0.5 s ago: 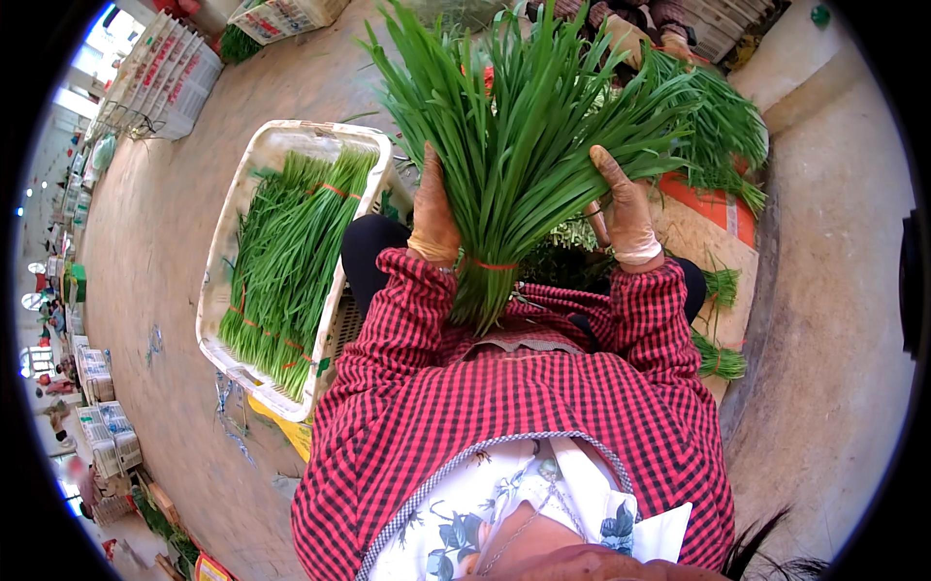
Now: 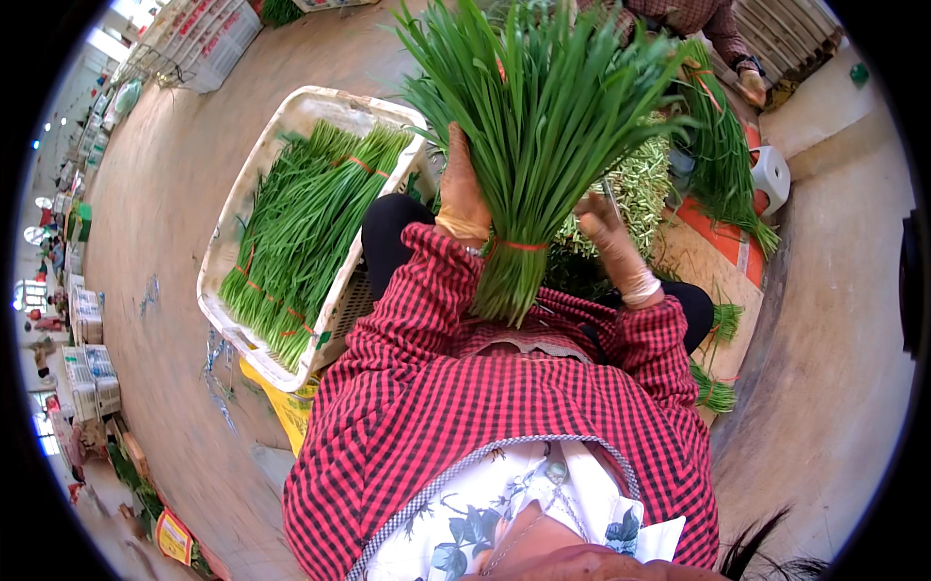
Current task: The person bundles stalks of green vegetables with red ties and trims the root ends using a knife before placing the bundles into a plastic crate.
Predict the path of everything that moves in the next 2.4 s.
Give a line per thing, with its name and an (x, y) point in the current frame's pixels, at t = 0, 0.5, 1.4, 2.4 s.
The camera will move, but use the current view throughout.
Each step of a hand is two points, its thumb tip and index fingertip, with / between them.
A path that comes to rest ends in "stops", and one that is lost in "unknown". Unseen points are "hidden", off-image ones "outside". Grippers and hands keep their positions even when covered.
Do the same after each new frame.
tied bundle of green chives: (527, 153) (556, 151) (560, 215) (572, 208)
left hand: (458, 123)/(497, 109) (467, 179)/(467, 167) (571, 193)/(569, 167) (586, 219)/(550, 156)
right hand: (580, 218)/(583, 191) (558, 205)/(558, 187) (667, 154)/(665, 138) (642, 143)/(638, 144)

